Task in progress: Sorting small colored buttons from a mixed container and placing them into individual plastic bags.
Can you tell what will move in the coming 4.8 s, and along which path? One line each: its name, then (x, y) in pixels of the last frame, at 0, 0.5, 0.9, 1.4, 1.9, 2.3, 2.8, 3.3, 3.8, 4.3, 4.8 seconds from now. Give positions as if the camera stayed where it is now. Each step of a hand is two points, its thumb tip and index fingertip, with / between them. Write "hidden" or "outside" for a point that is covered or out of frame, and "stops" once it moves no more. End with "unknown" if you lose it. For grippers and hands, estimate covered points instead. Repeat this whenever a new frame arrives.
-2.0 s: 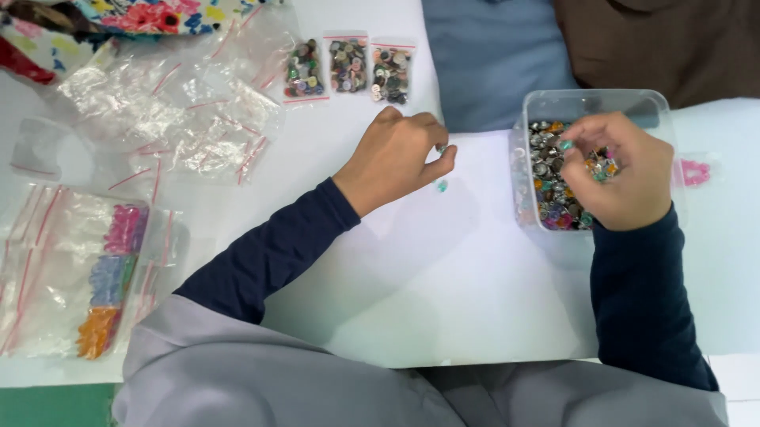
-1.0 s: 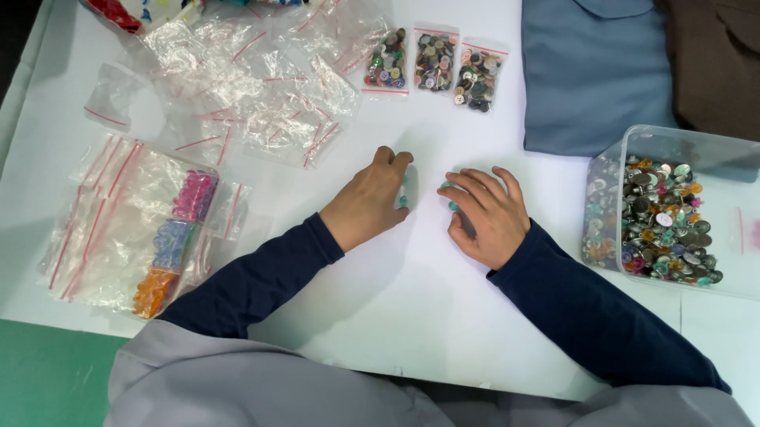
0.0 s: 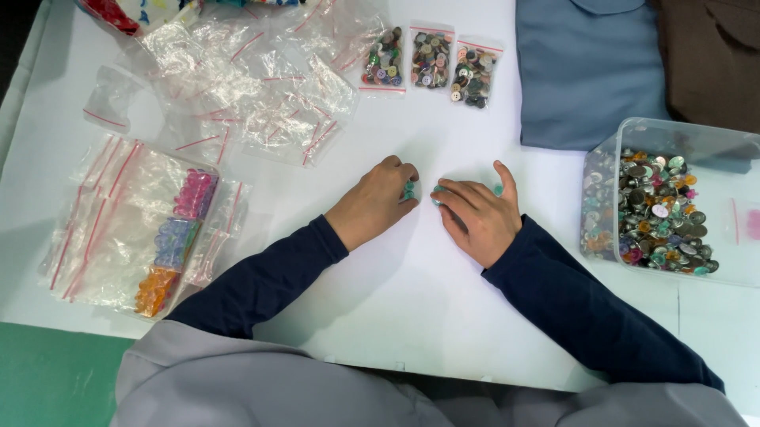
teal button: hidden hidden hidden hidden hidden hidden hidden (565, 149) (388, 188) (357, 187) (361, 187)
teal button: hidden hidden hidden hidden hidden hidden hidden (699, 191) (430, 209) (369, 182) (368, 188)
left hand: (409, 200)/(410, 179) (479, 178)/(485, 143) (633, 234)/(665, 219) (628, 215)/(609, 222) (621, 190)/(605, 200) (612, 195)/(602, 200) (638, 198)/(621, 196) (564, 161)/(576, 139) (390, 195)/(386, 183) (355, 197)/(354, 180) (325, 167)/(326, 146)
right hand: (441, 204)/(436, 197) (556, 200)/(562, 190) (646, 253)/(646, 219) (600, 248)/(617, 212) (623, 227)/(624, 216) (627, 229)/(625, 219) (665, 205)/(673, 198) (695, 191)/(702, 180) (423, 209)/(423, 199) (368, 187)/(368, 176) (367, 195)/(366, 179)

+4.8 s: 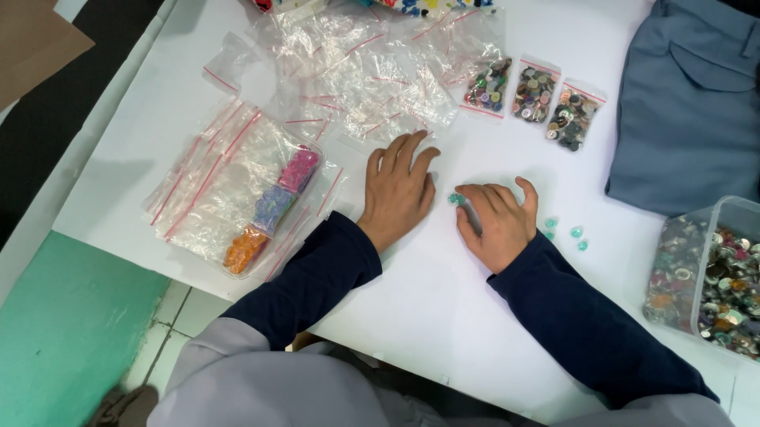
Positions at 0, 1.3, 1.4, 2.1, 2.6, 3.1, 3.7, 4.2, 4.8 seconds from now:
small clear zip bag with red seal: hidden (481, 245) (476, 246) (477, 234) (490, 237) (496, 239) (495, 232) (464, 190) (479, 216)
teal button: (521, 218) (521, 218) (521, 218) (521, 218) hidden hidden hidden hidden (547, 195)
left hand: (427, 172)/(437, 152) (511, 204)/(499, 213) (510, 207)/(496, 215) (509, 219)/(501, 211) (516, 213)/(518, 211) (516, 214)/(518, 209) (521, 211)/(527, 211) (477, 149)/(502, 166) (497, 185)/(517, 205)
right hand: (457, 206)/(460, 191) (531, 227)/(536, 212) (510, 223)/(522, 211) (516, 216)/(524, 209) (529, 209)/(531, 216) (520, 217)/(520, 219) (521, 232)/(516, 231) (495, 223)/(487, 203) (549, 203)/(553, 190)

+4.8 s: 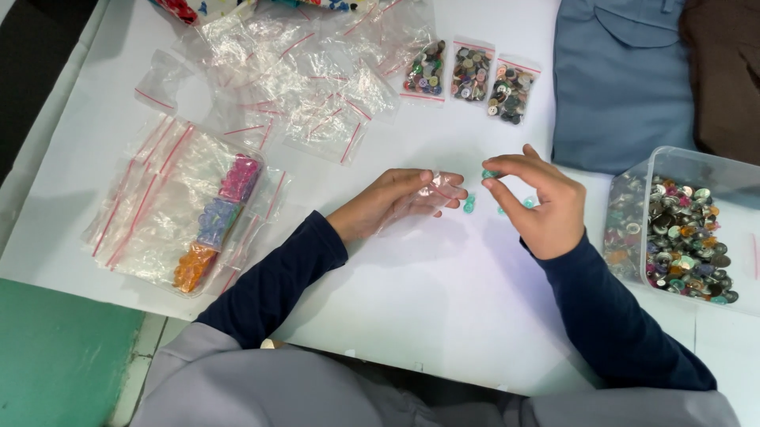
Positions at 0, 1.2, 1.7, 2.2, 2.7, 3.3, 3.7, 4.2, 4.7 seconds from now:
small clear zip bag with red seal: (420, 204) (427, 210) (437, 218) (396, 166) (378, 162) (455, 220) (458, 217) (456, 213) (487, 226)
teal button: (470, 199) (486, 187) (464, 196) hidden hidden hidden hidden hidden hidden
teal button: (502, 203) (502, 203) (502, 203) (502, 203) (502, 203) (502, 203) (516, 206) (534, 209) (552, 212)
teal button: hidden hidden (408, 185) hidden hidden (471, 195) hidden hidden hidden
left hand: (430, 171)/(457, 188) (441, 180)/(468, 194) (455, 194)/(476, 207) (378, 124)/(419, 124) (363, 121)/(400, 122) (465, 187)/(485, 203) (462, 183)/(490, 189) (456, 173)/(488, 181) (499, 199)/(525, 203)
right hand: (486, 182)/(487, 168) (486, 192)/(481, 181) (481, 207)/(468, 185) (452, 200)/(444, 174) (426, 217)/(413, 214) (483, 197)/(474, 181) (500, 194)/(495, 179) (495, 214)/(488, 208) (526, 217)/(518, 203)

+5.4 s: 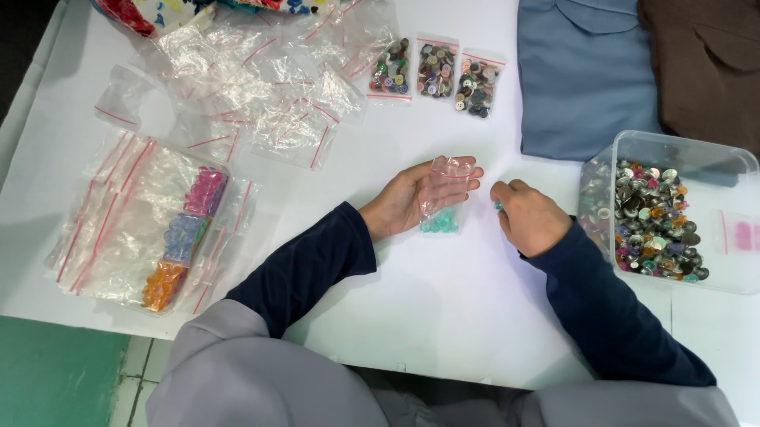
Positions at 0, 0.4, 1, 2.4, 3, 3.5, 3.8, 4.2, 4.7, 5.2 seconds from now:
small clear zip bag with red seal: (445, 196) (449, 198) (456, 200) (475, 176) (480, 177) (478, 180) (473, 164) (476, 164) (479, 169) (484, 174)
teal button: (499, 205) (507, 174) hidden hidden hidden hidden hidden hidden hidden hidden
left hand: (443, 157)/(476, 161) (451, 161)/(482, 168) (460, 162)/(488, 170) (453, 209)/(452, 194) (458, 208)/(455, 196) (459, 204)/(456, 196) (454, 194)/(450, 192) (458, 197)/(452, 191) (460, 198)/(456, 191) (459, 201)/(458, 191)
right hand: (505, 214)/(501, 202) (507, 179)/(503, 166) (499, 173)/(511, 161) (461, 198)/(466, 180) (466, 201)/(469, 177) (468, 200)/(470, 162) (484, 182)/(483, 171) (475, 188)/(470, 174) (475, 190)/(470, 184) (468, 191)/(469, 183)

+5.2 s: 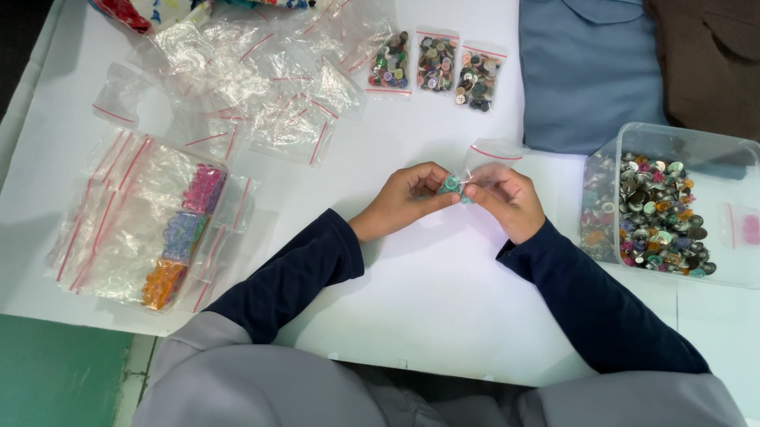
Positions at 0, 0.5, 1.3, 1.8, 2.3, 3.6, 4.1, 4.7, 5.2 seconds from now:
small clear zip bag with red seal: (482, 171) (482, 173) (480, 187) (479, 188) (487, 175) (486, 185) (489, 182) (480, 182) (486, 178)
left hand: (457, 199)/(456, 188) (450, 190)/(451, 185) (453, 197)/(454, 186) (452, 205)/(452, 201) (455, 202)/(457, 183) (454, 200)/(456, 185) (457, 200)/(457, 181) (449, 183)/(457, 178) (457, 188)/(459, 183)

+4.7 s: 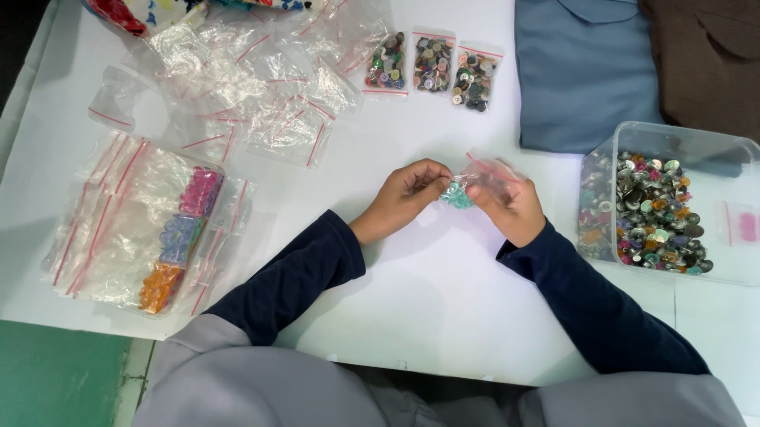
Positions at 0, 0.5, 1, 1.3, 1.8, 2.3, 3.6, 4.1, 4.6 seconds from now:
small clear zip bag with red seal: (477, 181) (483, 178) (482, 175) (482, 180) (477, 163) (475, 168) (472, 177) (471, 175) (480, 173)
left hand: (446, 183)/(454, 178) (454, 188)/(457, 183) (451, 189)/(451, 181) (452, 188)/(455, 179) (452, 181)/(451, 173) (463, 210)/(457, 175) (453, 194)/(456, 190) stops
right hand: (464, 185)/(467, 183) (465, 202)/(462, 179) (460, 203)/(460, 182) (460, 200)/(467, 174) (471, 183)/(472, 163) (474, 186)/(474, 165) (475, 193)/(477, 174) (478, 188)/(484, 170) (464, 191)/(461, 180)

